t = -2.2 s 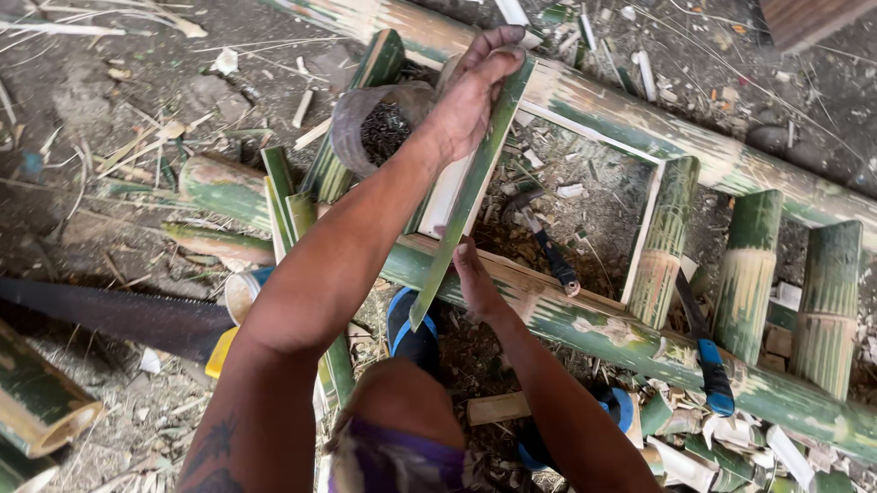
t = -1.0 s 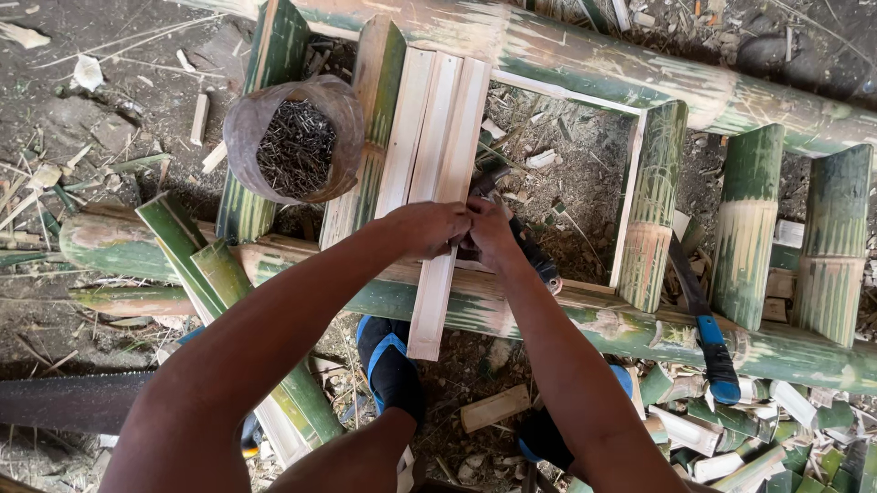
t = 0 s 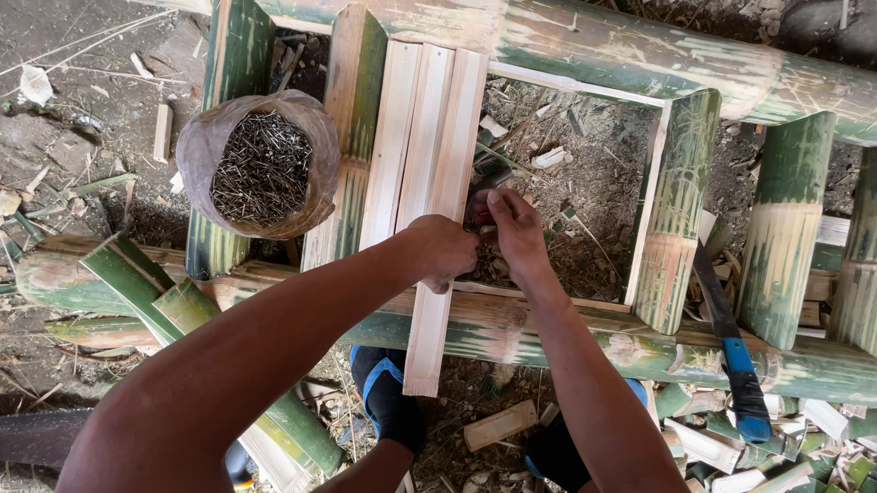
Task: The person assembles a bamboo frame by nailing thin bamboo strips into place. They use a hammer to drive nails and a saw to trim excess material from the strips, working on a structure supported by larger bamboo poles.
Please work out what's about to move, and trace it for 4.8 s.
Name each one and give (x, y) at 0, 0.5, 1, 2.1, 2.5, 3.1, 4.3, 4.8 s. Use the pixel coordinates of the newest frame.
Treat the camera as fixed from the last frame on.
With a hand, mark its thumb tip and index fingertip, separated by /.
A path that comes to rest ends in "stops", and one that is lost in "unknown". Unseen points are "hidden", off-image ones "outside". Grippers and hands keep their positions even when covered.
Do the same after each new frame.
flat bamboo strip, pale with green back: (445, 223) (480, 223) (577, 355) (617, 379) (679, 418) (671, 434) (701, 451) (679, 424)
machete with blue and black handle: (730, 336) (730, 336) (827, 362) (689, 376) (760, 370) (758, 361) (746, 371) (732, 363)
left hand: (437, 291)/(443, 273) (516, 305)/(506, 276) (677, 359)/(630, 356) (649, 423)/(661, 348) (666, 451)/(660, 412) (684, 455)/(665, 425) (702, 477)/(710, 444) (669, 454)/(670, 429)
right hand: (494, 195)/(480, 198) (689, 299)/(702, 288) (781, 452)/(803, 443) (714, 460)/(723, 451) (760, 449)/(781, 443) (774, 442)/(799, 441) (781, 443)/(804, 440) (765, 435)/(787, 429)

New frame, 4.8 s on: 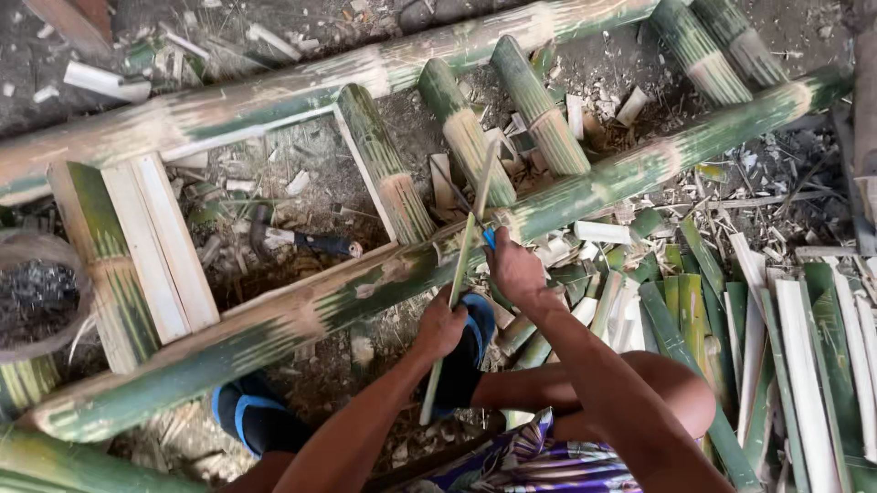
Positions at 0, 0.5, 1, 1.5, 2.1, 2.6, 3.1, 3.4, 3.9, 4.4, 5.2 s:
flat bamboo strip, pale with green back: (458, 281) (377, 274) (202, 243) (180, 230) (187, 233) (334, 267) (382, 258) (390, 258) (395, 256) (394, 261) (390, 254)
machete with blue and black handle: (478, 222) (473, 205) (464, 203) (464, 203) (464, 203) (470, 207) (486, 200) (502, 218) (501, 207) (505, 212) (491, 204)
left hand: (460, 304)/(460, 288) (372, 264)/(361, 244) (188, 282)/(177, 264) (166, 306)/(162, 290) (163, 281)/(152, 271) (360, 264)/(358, 229) (403, 248)/(429, 230) (415, 248)/(431, 233) stops
right hand: (488, 248)/(503, 236) (452, 228)/(460, 215) (222, 286)/(226, 286) (206, 270)/(220, 264) (214, 272)/(229, 260) (456, 219)/(468, 199) (492, 246)/(505, 232) (510, 267)/(523, 257) (507, 258)/(514, 253) (505, 259)/(517, 253) (498, 257)/(507, 257)

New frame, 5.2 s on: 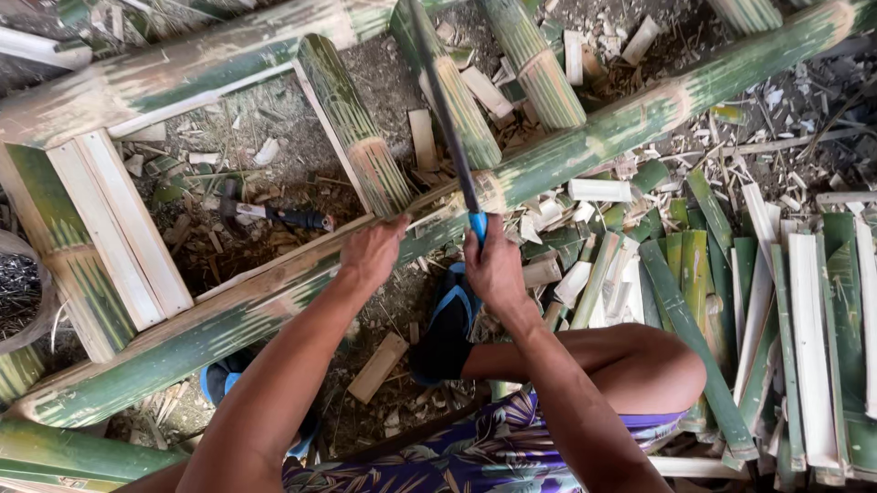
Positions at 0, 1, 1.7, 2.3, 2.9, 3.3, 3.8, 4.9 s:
flat bamboo strip, pale with green back: (359, 242) (228, 260) (182, 214) (182, 216) (155, 217) (149, 214) (160, 219) (148, 215)
machete with blue and black handle: (467, 185) (435, 172) stops
claw hammer with black grip: (271, 214) (271, 214) (271, 214) (271, 214) (274, 219) (280, 224) (265, 300) (279, 301)
left hand: (385, 236)/(401, 215) (190, 217)/(187, 211) (30, 303)/(9, 300) (40, 304)/(27, 298) (149, 294)/(164, 276) (186, 304)/(188, 300) (190, 304)/(192, 292) (154, 293)/(161, 254)
right hand: (471, 243)/(482, 243) (247, 322)/(257, 318) (191, 261)/(214, 241) (192, 261)/(208, 251) (236, 218)/(240, 190) (268, 250)/(278, 245) (255, 328)/(260, 317) (271, 326)/(278, 312)

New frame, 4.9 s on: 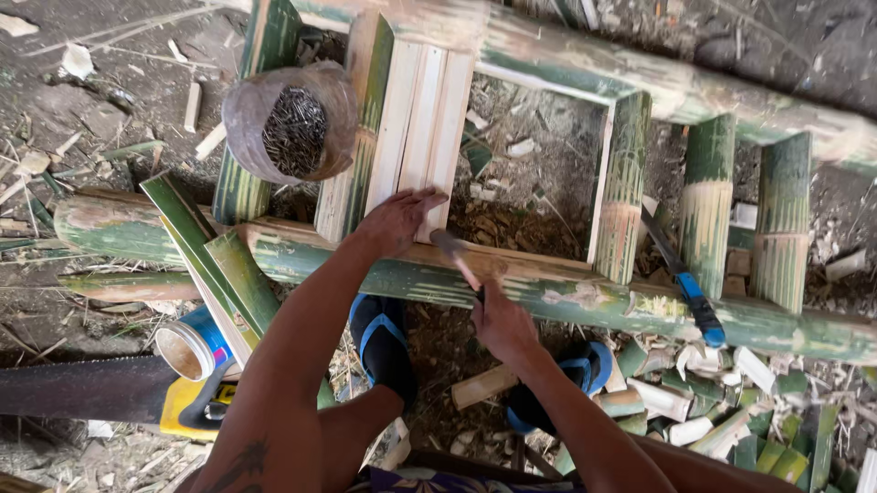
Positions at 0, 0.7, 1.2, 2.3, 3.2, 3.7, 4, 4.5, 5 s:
flat bamboo strip, pale with green back: (445, 148) (448, 143) (448, 143) (441, 150) (445, 157) (428, 139) stops
flat bamboo strip, pale with green back: (271, 320) (271, 320) (271, 320) (271, 320) (271, 320) (271, 320) (275, 316) (288, 285) (433, 181)
claw hammer with black grip: (473, 281) (444, 219) (462, 215) (512, 111) (498, 113) (516, 198) (508, 210) stops
left hand: (416, 216)/(446, 191) (317, 144)/(312, 137) (375, 105)/(365, 108) (468, 128)/(437, 81) (464, 149)/(437, 100) (410, 183)/(409, 174) (285, 259)/(295, 252) (286, 266)/(289, 266) (403, 177)/(452, 171)
right hand: (478, 306)/(485, 297) (444, 236)/(453, 237) (461, 226)/(461, 230) (513, 114)/(514, 110) (498, 109)/(499, 102) (513, 208)/(523, 203) (477, 213)/(481, 192) (373, 280)/(365, 271) (425, 241)/(427, 239)

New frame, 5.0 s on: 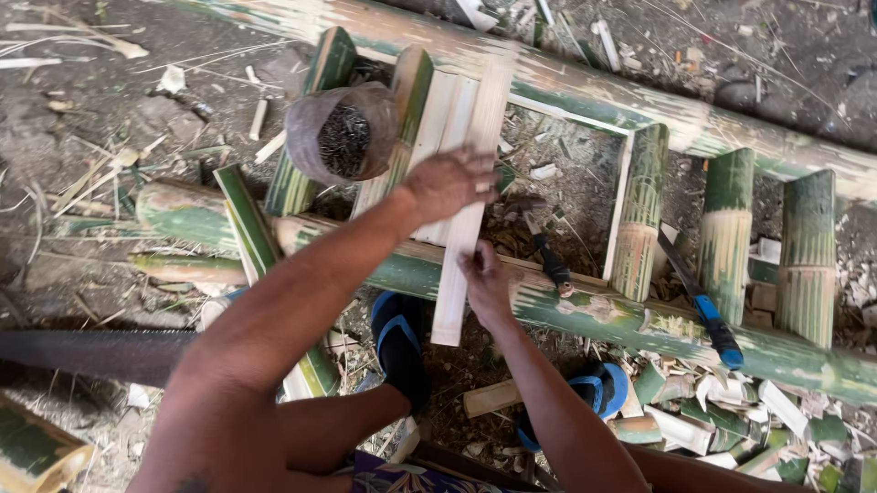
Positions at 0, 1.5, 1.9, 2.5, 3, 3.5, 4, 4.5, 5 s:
flat bamboo strip, pale with green back: (473, 200) (483, 203) (483, 206) (551, 240) (600, 321) (590, 321) (599, 352) (640, 378) (624, 388)
machete with blue and black handle: (697, 294) (697, 294) (697, 294) (715, 328) (717, 361) (699, 359) (720, 355) (769, 353) (720, 366)
left hand: (445, 194)/(491, 192) (472, 259)/(480, 240) (472, 259)/(471, 238) (622, 294)/(591, 270) (680, 330)/(637, 334) (673, 334)/(627, 329) (631, 369)/(619, 349) (642, 394)/(644, 371) (637, 403)/(638, 396)
right hand: (457, 258)/(459, 256) (527, 216)/(525, 209) (528, 217)/(526, 212) (719, 362)/(747, 351) (698, 400)/(722, 388) (693, 402)/(702, 393) (702, 404)/(704, 403) (739, 397)/(765, 396) (711, 397)/(733, 399)

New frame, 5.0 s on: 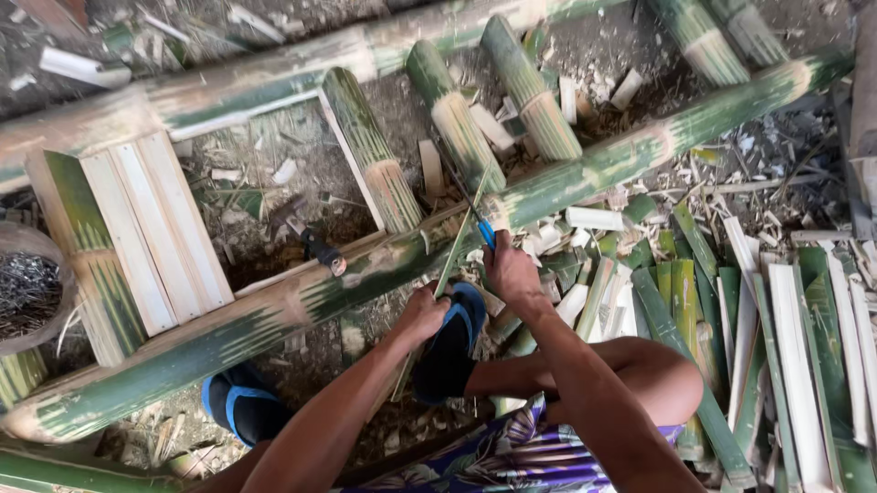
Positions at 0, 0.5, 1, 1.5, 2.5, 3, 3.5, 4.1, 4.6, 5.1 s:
flat bamboo strip, pale with green back: (441, 285) (440, 264) (432, 277) (339, 251) (188, 205) (189, 208) (285, 253) (363, 235) (369, 236) (368, 244)
machete with blue and black handle: (477, 215) (478, 194) (478, 204) (462, 196) (417, 189) (417, 189) (438, 187) (484, 205) (475, 205) (488, 197)
left hand: (448, 290)/(450, 283) (435, 287)/(437, 268) (434, 299)/(432, 278) (356, 266)/(360, 224) (147, 312)/(141, 288) (157, 311)/(150, 286) (313, 264)/(342, 238) (406, 230)/(410, 215) (401, 231)/(411, 214) (408, 233)/(409, 213)
right hand: (487, 243)/(501, 232) (489, 239)/(503, 227) (484, 247)/(500, 240) (474, 194)/(477, 192) (212, 253)/(223, 250) (209, 257)/(220, 251) (403, 196)/(412, 178) (491, 249)/(505, 230) (480, 241)/(492, 223) (493, 240)/(503, 226)

